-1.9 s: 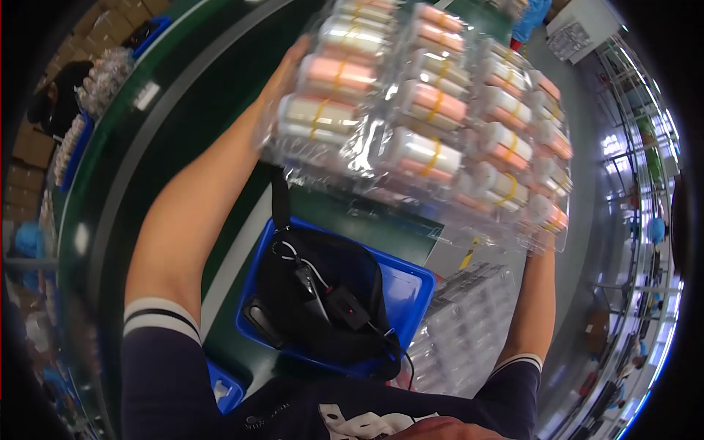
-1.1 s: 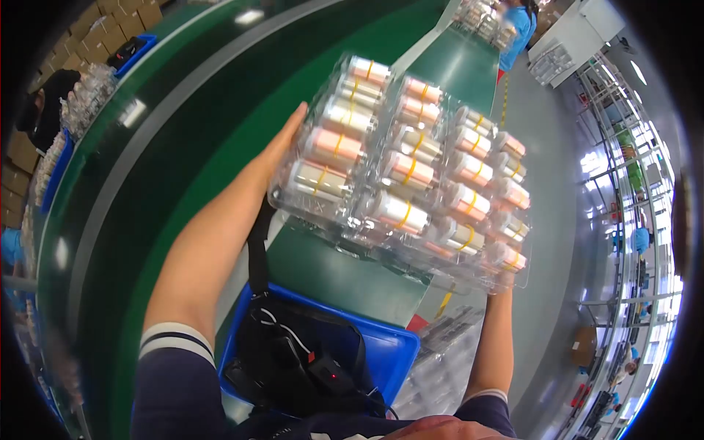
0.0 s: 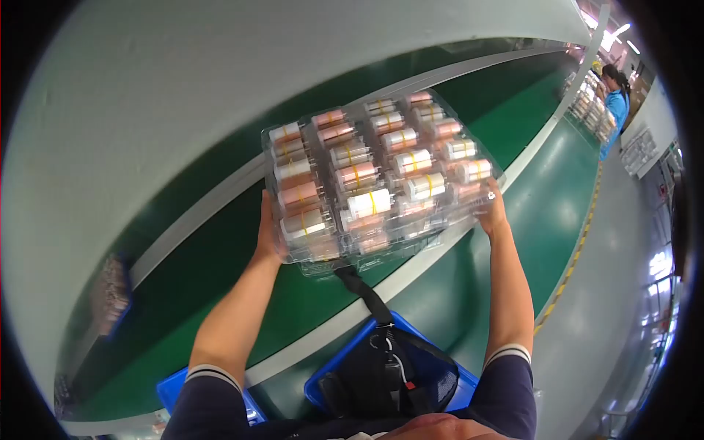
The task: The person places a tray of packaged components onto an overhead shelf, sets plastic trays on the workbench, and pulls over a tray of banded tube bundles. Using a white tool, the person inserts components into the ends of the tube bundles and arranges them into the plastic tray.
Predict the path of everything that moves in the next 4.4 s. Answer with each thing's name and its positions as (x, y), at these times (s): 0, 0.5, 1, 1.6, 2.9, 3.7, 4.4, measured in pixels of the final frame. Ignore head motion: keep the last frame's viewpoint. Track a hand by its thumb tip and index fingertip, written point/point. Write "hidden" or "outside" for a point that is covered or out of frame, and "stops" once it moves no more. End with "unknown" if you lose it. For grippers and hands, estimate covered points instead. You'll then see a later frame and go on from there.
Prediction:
stack of clear trays filled with tube bundles: (376, 178) (380, 182) (368, 178) (366, 173) (332, 212) stops
black bag strap: (363, 290) (363, 290) (363, 290) (363, 290) (316, 284) (405, 328) (405, 328)
left hand: (263, 192)/(297, 187) (270, 209)/(300, 207) (293, 206)/(313, 209) (310, 189)/(310, 191) (240, 393)/(238, 386) outside unknown
right hand: (489, 175)/(472, 177) (484, 194)/(468, 195) (423, 190)/(428, 193) (415, 191)/(427, 193) (313, 295)/(307, 289) (401, 350)/(420, 353) outside

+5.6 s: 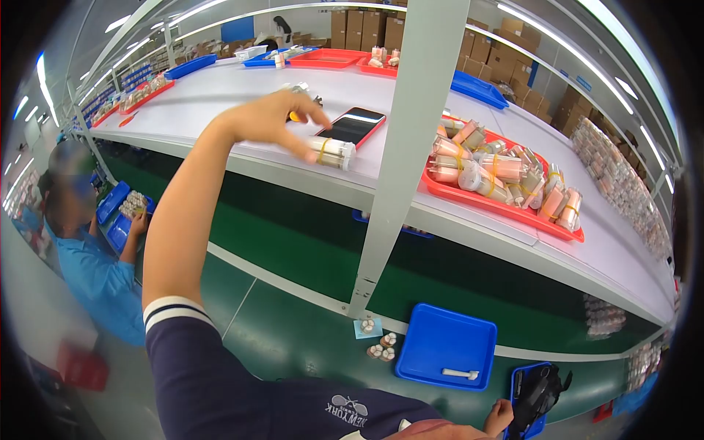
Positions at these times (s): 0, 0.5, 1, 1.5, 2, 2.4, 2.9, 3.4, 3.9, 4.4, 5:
rubber-banded tube bundle: (330, 152) (311, 220) (395, 344) (442, 355) (459, 364) (459, 375) (464, 379) (463, 385) (465, 383) (475, 384) (477, 390)
left hand: (314, 153)/(321, 124) (299, 238)/(299, 204) (381, 355)/(382, 329) (434, 374)/(430, 344) (454, 383)/(450, 360) (458, 392)/(460, 376) (463, 397)/(467, 383) (463, 393)/(464, 376) (463, 393)/(465, 378) (473, 405)/(475, 388) (477, 408)/(484, 394)
right hand: (498, 402)/(500, 401) (472, 369)/(471, 367) (407, 368)/(425, 324) (449, 370)/(460, 338) (465, 375)/(478, 342) (464, 383)/(470, 355) (467, 389)/(475, 359) (475, 401)/(467, 372) (479, 397)/(465, 371) (485, 385)/(471, 359) (490, 384)/(472, 360)

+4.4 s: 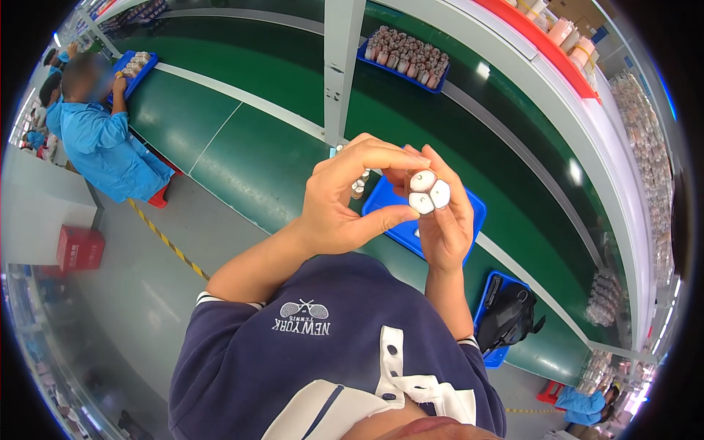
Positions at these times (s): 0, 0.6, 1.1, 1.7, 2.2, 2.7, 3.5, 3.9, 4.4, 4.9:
rubber-banded tube bundle: (428, 191) (432, 208) (433, 209) (645, 108) outside hidden hidden hidden hidden hidden
red plastic stool: hidden hidden hidden hidden hidden hidden hidden (324, 276) (334, 295) (332, 289)
left hand: (415, 213)/(416, 164) (425, 232)/(433, 190) (426, 231)/(437, 195) (372, 197)/(370, 163) (341, 192)/(338, 165) (348, 187)/(348, 162) (260, 271)/(267, 270) (295, 290)/(298, 289) (308, 304)/(311, 309) (334, 297)/(335, 294)
right hand: (443, 197)/(428, 151) (450, 198)/(430, 153) (446, 202)/(428, 161) (645, 138)/(653, 129) outside (567, 12)/outside (427, 326)/(421, 330) (425, 309)/(421, 310) (378, 329)/(376, 327) (359, 319)/(358, 315)

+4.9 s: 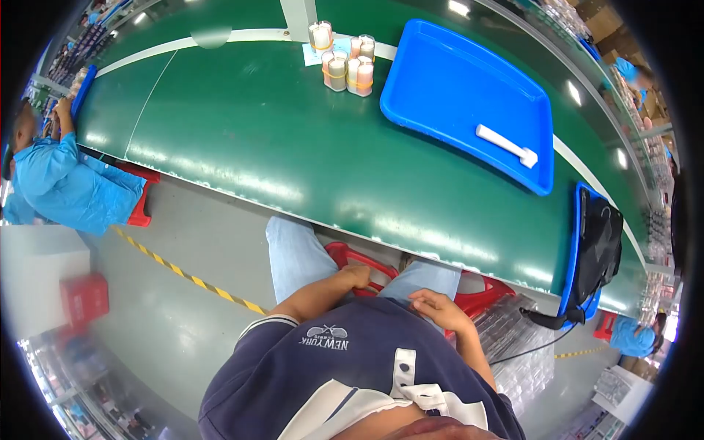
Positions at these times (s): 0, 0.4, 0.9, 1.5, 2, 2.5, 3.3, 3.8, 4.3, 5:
red plastic stool: (361, 267) (360, 280) (372, 274) (395, 262) hidden hidden hidden hidden (234, 356) (234, 356)
empty clear plastic tray: (517, 346) (517, 346) (517, 346) (517, 346) (517, 346) (505, 368) (523, 378) (656, 273) (87, 185) (152, 125)
left hand: (367, 277)/(367, 273) (376, 268)/(371, 264) (374, 196)/(372, 191) (403, 236)/(401, 223) (448, 284)/(448, 280) (449, 287)/(447, 283) (490, 338)/(494, 335) (513, 390)/(574, 324) (180, 312)/(162, 265) (195, 197)/(200, 192)
right hand: (415, 305)/(410, 299) (492, 243)/(498, 236) (484, 238)/(496, 237) (530, 235)/(529, 232) (546, 363)/(549, 363) (509, 375)/(508, 382) (547, 437)/(547, 433) (588, 382)/(592, 388) (222, 290)/(219, 292) (240, 193)/(221, 168)

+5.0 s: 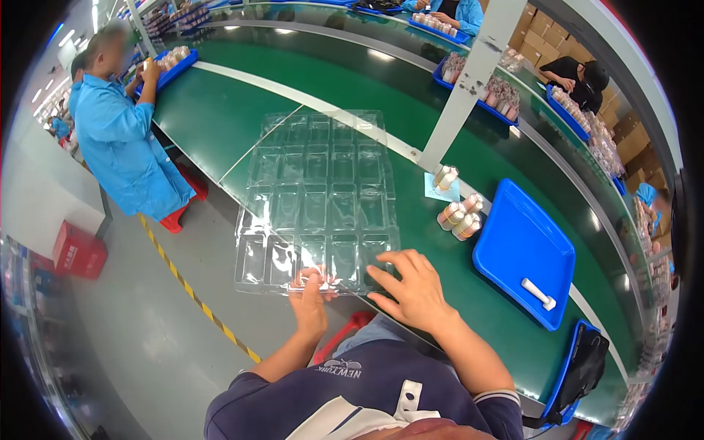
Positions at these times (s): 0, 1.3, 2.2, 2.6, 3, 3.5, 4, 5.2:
empty clear plastic tray: (319, 203) (297, 182) stops
white plastic tool: (539, 294) (539, 294) (539, 294) (539, 293) (533, 289) (539, 293) hidden (584, 305)
rubber-banded tube bundle: (472, 205) (472, 205) (472, 205) (472, 205) (472, 205) hidden hidden (518, 314)
left hand: (312, 274)/(315, 270) (325, 405)/(321, 401) (545, 331)/(555, 325) (611, 328)/(637, 305) (574, 344)/(593, 332) (573, 231)/(582, 219) (585, 265)/(599, 264) (519, 321)/(533, 306)

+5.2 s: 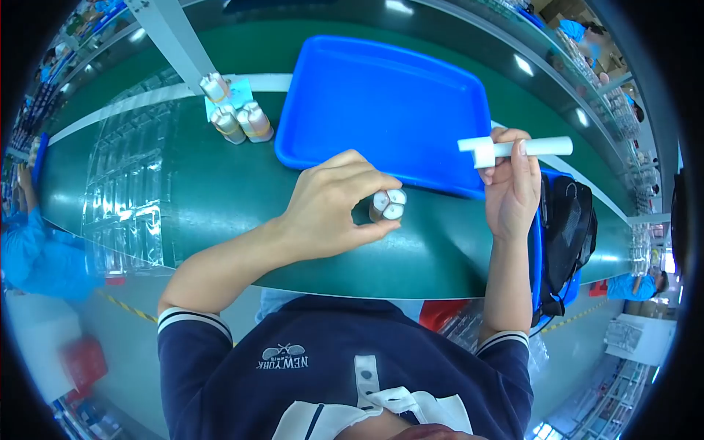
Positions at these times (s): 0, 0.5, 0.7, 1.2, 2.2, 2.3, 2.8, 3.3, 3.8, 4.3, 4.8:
white plastic tool: (515, 148) (459, 185) (444, 193) (440, 198) (549, 309) (503, 211) (430, 202) (427, 204) (438, 212) (425, 218) (536, 275)
rubber-banded tube bundle: (387, 205) (385, 209) (384, 209) (384, 209) (383, 209) (378, 210) (377, 207) (377, 208) (375, 210) (373, 211) (365, 186)
left hand: (384, 217)/(393, 187) (378, 226)/(397, 194) (377, 224)/(399, 192) (377, 225)/(399, 193) (378, 221)/(395, 190) (381, 221)/(392, 187) (381, 224)/(388, 193) (381, 224)/(387, 194) (382, 234)/(384, 195) (383, 226)/(370, 199) (370, 189)/(373, 160)
right hand: (523, 142)/(506, 135) (467, 189)/(462, 177) (441, 200)/(442, 194) (419, 200)/(429, 201) (586, 347)/(587, 338) (543, 226)/(515, 199) (421, 205)/(430, 202) (408, 206)/(424, 209) (433, 219)/(439, 211) (399, 217)/(416, 220) (555, 310)/(590, 293)

